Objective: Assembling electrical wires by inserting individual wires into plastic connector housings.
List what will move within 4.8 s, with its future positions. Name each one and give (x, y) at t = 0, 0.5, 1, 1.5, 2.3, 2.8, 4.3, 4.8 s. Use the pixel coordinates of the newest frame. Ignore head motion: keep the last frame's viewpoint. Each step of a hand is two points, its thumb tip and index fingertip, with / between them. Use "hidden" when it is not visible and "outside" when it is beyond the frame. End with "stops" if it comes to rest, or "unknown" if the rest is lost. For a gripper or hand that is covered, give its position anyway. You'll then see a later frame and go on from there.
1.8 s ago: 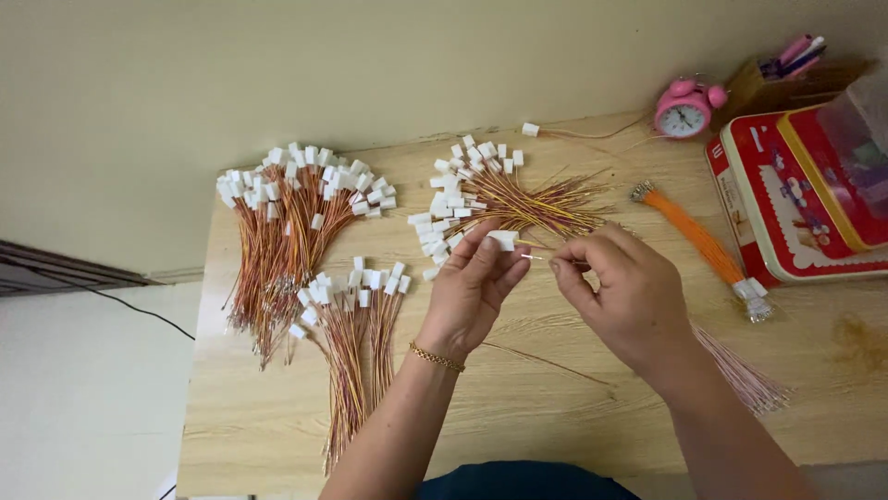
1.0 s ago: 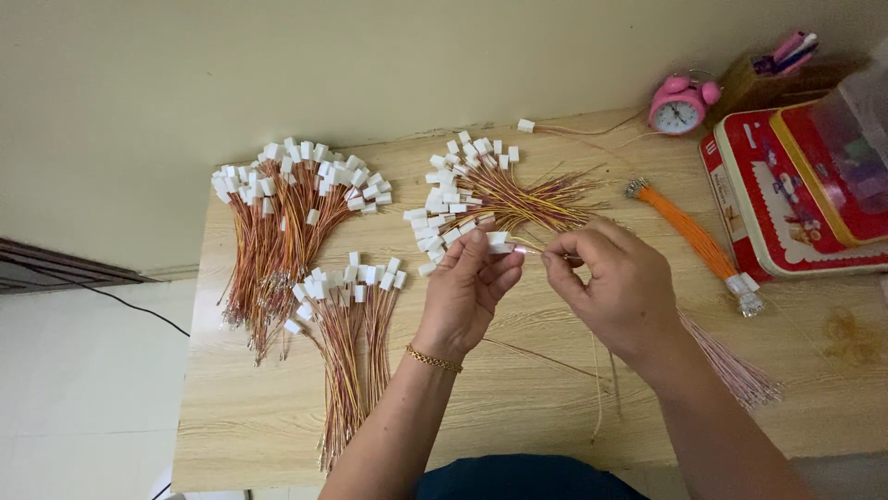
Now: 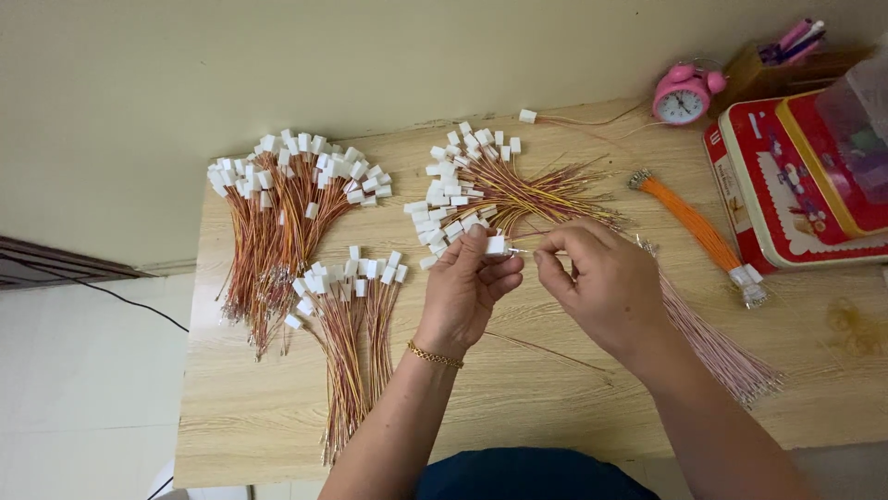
white connector housing with wires: (494, 244) (501, 247) (510, 254) (456, 307) (451, 330) stops
white connector housing with wires: hidden hidden hidden hidden hidden (428, 140) (512, 262) (504, 250)
pink wire with metal terminal: hidden hidden hidden hidden hidden (677, 275) (536, 261) (542, 260)
left hand: (470, 230)/(488, 238) (479, 232)/(493, 239) (492, 238)/(499, 251) (453, 297)/(452, 300) (439, 191)/(436, 154) (439, 142)/(439, 123) (496, 253)/(506, 252) (486, 255)/(492, 229)
right hand: (544, 253)/(546, 258) (542, 252)/(546, 259) (532, 260)/(541, 264) (541, 310)/(549, 314) (687, 278)/(693, 275) (673, 272)/(678, 278) (540, 264)/(538, 264) (546, 261)/(546, 263)

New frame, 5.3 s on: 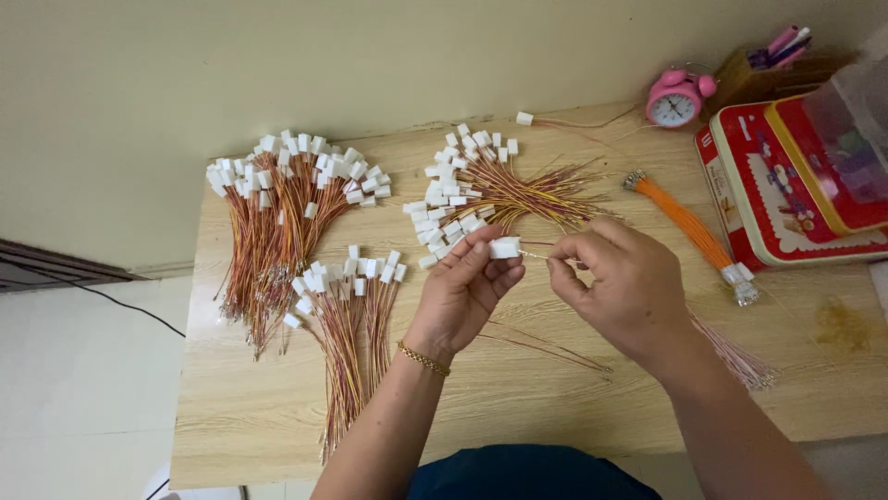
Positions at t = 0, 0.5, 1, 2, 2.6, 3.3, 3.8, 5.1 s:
white connector housing with wires: (504, 247) (502, 254) (499, 254) (495, 270) (453, 321) (453, 321) (453, 321) hidden
white connector housing with wires: hidden hidden hidden hidden hidden (455, 158) (419, 227) (493, 251)
pink wire with metal terminal: (551, 258) (547, 266) (550, 268) (523, 280) hidden hidden hidden hidden
pink wire with metal terminal: hidden hidden hidden hidden hidden hidden (666, 273) (541, 256)
left hand: (480, 244)/(496, 227) (486, 252)/(492, 232) (483, 253)/(491, 231) (484, 267)/(490, 249) (436, 248)/(440, 239) (455, 168)/(457, 151) (406, 233)/(415, 216) (477, 253)/(488, 233)
right hand: (561, 257)/(562, 259) (558, 262)/(554, 268) (558, 266)/(560, 271) (524, 279)/(534, 265) (574, 315)/(566, 302) (668, 281)/(673, 276) (670, 264)/(675, 270) (547, 256)/(549, 259)

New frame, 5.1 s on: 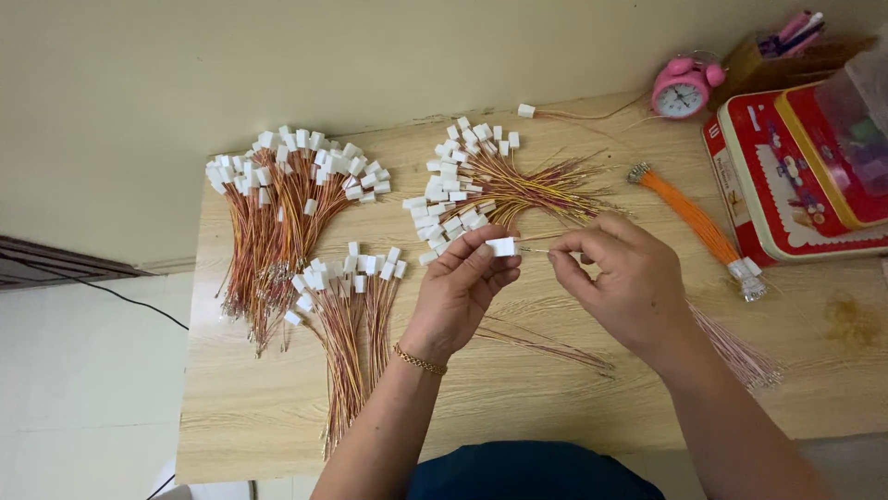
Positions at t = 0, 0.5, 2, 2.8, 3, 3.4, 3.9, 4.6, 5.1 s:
white connector housing with wires: (501, 246) (500, 250) (508, 259) (503, 255) (506, 254) (511, 255) (517, 260) (450, 325) (460, 316)
left hand: (484, 248)/(495, 227) (481, 251)/(494, 230) (494, 259)/(502, 240) (487, 256)/(498, 238) (489, 256)/(500, 239) (495, 257)/(505, 238) (502, 261)/(510, 242) (453, 324)/(453, 316) (442, 170)/(451, 161)
right hand: (558, 251)/(559, 254) (556, 257)/(557, 261) (539, 269)/(544, 274) (553, 265)/(559, 273) (551, 262)/(555, 268) (551, 262)/(555, 266) (544, 264)/(546, 269) (541, 335)/(538, 328) (658, 276)/(658, 270)

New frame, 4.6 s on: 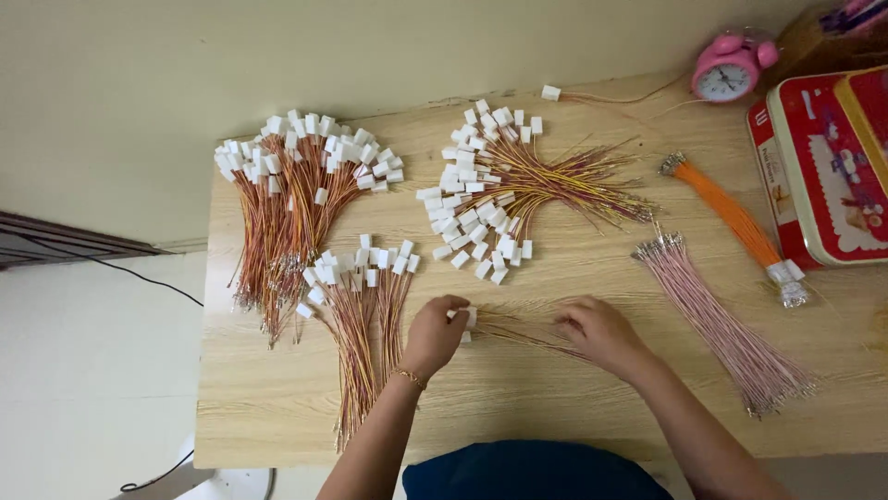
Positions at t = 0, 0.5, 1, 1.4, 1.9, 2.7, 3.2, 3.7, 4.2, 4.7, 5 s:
white connector housing with wires: hidden hidden (476, 140) (488, 138) (476, 204) (509, 227) (528, 233) (533, 236) (537, 239) (539, 245) (536, 247)
pink wire with metal terminal: hidden hidden hidden hidden (716, 261) (741, 243) (598, 251) (598, 249) (590, 253) (582, 259) (581, 255)
left hand: (467, 315)/(467, 306) (460, 151)/(469, 141) (470, 161)/(472, 159) (482, 152)/(484, 130) (466, 215)/(465, 189) (499, 235)/(506, 216) (508, 237)/(520, 209) (514, 238)/(528, 213) (519, 240)/(533, 217) (524, 247)/(534, 224) (523, 248)/(533, 225)
right hand: (560, 329)/(556, 322) (691, 273)/(691, 266) (690, 266)/(696, 262) (692, 268)/(699, 269) (713, 264)/(716, 259) (744, 243)/(742, 251) (600, 251)/(603, 253) (601, 245)/(607, 253) (601, 248)/(600, 256) (590, 257)/(588, 263) (579, 257)/(584, 263)

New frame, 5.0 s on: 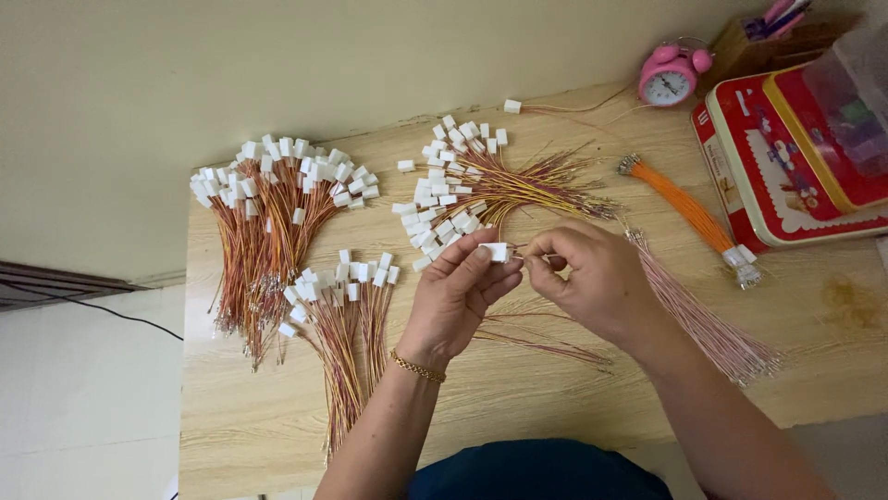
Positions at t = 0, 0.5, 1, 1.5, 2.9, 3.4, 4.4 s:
white connector housing with wires: (494, 253) (497, 256) (448, 323) hidden hidden hidden hidden
white connector housing with wires: (405, 165) (405, 165) (405, 165) (405, 165) (410, 189) (479, 227) (498, 243)
pink wire with metal terminal: hidden hidden hidden hidden (699, 214) (625, 223) (537, 251)
left hand: (481, 254)/(489, 233) (488, 257)/(494, 238) (442, 308)/(446, 301) (397, 208)/(399, 200) (409, 191)/(390, 151) (469, 236)/(473, 207) (481, 245)/(494, 216)
right hand: (530, 258)/(534, 263) (522, 265)/(523, 263) (548, 323)/(554, 327) (631, 262)/(637, 257) (695, 227)/(697, 216) (631, 239)/(632, 229) (550, 243)/(553, 251)

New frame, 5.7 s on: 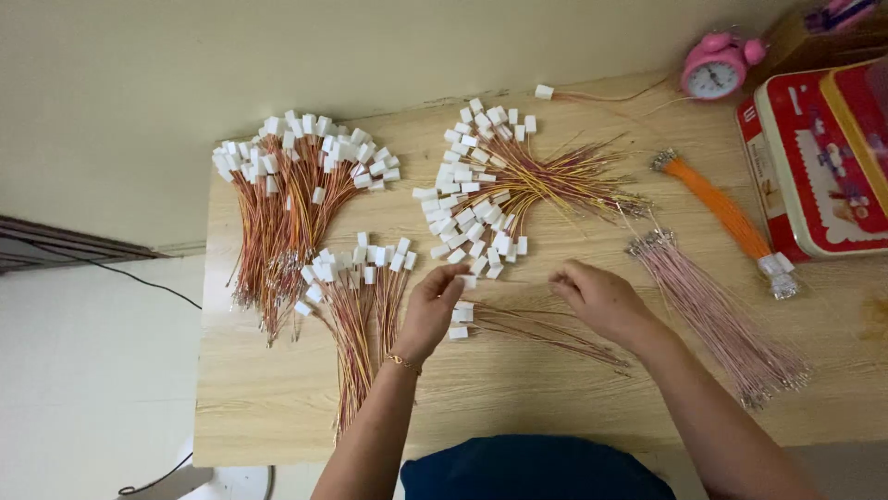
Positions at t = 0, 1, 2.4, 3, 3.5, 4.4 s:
white connector housing with wires: hidden (480, 139) (460, 243) (467, 256) (507, 231) (528, 243)
pink wire with metal terminal: hidden hidden hidden (648, 213) (594, 246) (593, 257)
left hand: (461, 284)/(466, 269) (475, 147)/(482, 132) (461, 253)/(455, 223) (456, 259)/(457, 235) (490, 234)/(501, 208) (505, 244)/(517, 219)
right hand: (560, 288)/(564, 287) (683, 282)/(694, 272) (680, 249)/(686, 246) (649, 210)/(652, 215) (604, 244)/(598, 243) (610, 247)/(609, 256)

